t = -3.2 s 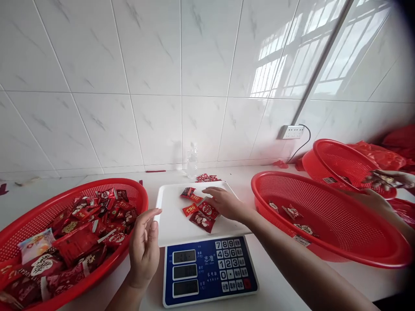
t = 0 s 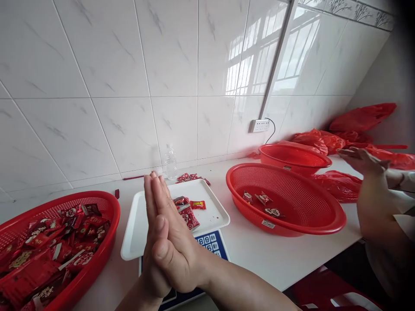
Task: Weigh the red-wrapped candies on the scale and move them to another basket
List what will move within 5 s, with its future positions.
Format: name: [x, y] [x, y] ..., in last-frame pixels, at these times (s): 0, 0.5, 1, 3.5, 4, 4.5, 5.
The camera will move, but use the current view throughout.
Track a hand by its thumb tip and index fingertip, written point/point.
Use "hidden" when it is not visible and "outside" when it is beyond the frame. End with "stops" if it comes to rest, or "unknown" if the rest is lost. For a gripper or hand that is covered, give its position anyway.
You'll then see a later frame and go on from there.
red candy packet with white pattern: hidden hidden hidden hidden [72, 222] [98, 209] [187, 223]
right hand: [148, 251]/[158, 173] [141, 294]/[145, 188] [198, 215]/[192, 201] unknown

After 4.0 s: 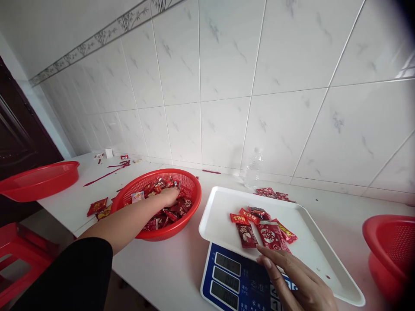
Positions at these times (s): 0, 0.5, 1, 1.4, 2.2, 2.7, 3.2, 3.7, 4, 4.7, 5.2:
red candy packet with white pattern: [174, 185] [192, 185] [283, 247] [251, 228] [219, 221] [189, 199] hidden hidden hidden hidden hidden
bright red candy packet: hidden hidden hidden hidden hidden hidden [159, 194] [167, 188] [169, 182] hidden hidden
left hand: [181, 200]/[181, 195] [189, 189]/[191, 186] [284, 262]/[282, 249] [252, 224]/[255, 225] [223, 225]/[229, 218] [191, 203]/[192, 186] [162, 202]/[163, 191] [170, 186]/[169, 177] [169, 175]/[166, 172] [168, 207]/[167, 205] [165, 207]/[165, 197]

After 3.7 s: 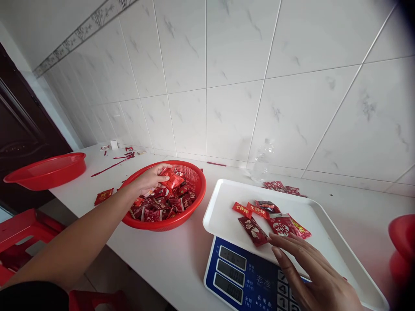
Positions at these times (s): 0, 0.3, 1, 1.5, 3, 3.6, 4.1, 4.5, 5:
dark red packet with white edges: hidden hidden hidden hidden [188, 179] [267, 246] [182, 182] [180, 192] hidden
left hand: [174, 178]/[173, 169] [172, 166]/[169, 163] [172, 199]/[171, 196] [168, 198]/[168, 189] [183, 174]/[179, 174] [281, 273]/[267, 240] [180, 194]/[182, 189] [168, 220]/[178, 212] [167, 220]/[176, 214]
right hand: [279, 255]/[270, 240] [279, 257]/[270, 242] [279, 258]/[270, 243] [278, 263]/[269, 244] [278, 258]/[267, 244] [278, 264]/[273, 260] [280, 269]/[271, 261] [275, 262]/[267, 259] [272, 262]/[265, 259]

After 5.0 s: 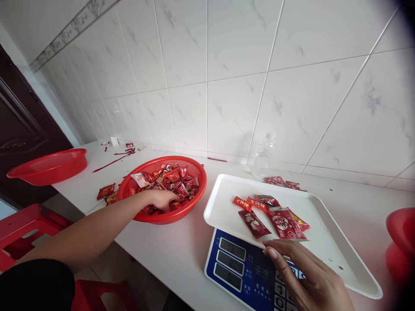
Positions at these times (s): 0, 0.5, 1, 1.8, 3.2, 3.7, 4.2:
small orange-red candy: [174, 205] [167, 173] [176, 180] hidden hidden hidden hidden
left hand: [169, 214]/[177, 208] [174, 184]/[174, 179] [176, 173]/[177, 169] [169, 216]/[171, 213] [160, 207]/[159, 190] [169, 185]/[162, 184] [164, 208]/[163, 189]

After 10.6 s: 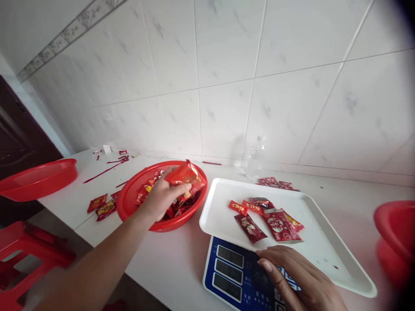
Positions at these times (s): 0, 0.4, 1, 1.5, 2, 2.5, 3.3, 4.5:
handful of red-wrapped candies: [274, 221] [274, 221] [274, 221] [274, 221] [274, 221] [274, 221] [249, 213] outside
large red pouch with gold emblem: [185, 178] [281, 240] [276, 246] [267, 247] [264, 240] [253, 254] [209, 233] [217, 251]
left hand: [192, 184]/[188, 181] [276, 240]/[271, 214] [264, 259]/[253, 215] [272, 267]/[273, 236] [277, 260]/[277, 276] [272, 276]/[282, 292] [224, 231]/[236, 247] [236, 263]/[246, 263]
right hand: [268, 263]/[259, 257] [290, 254]/[280, 256] [280, 256]/[272, 257] [277, 263]/[274, 264] [283, 252]/[285, 269] [280, 273]/[288, 294] [238, 226]/[239, 197] outside

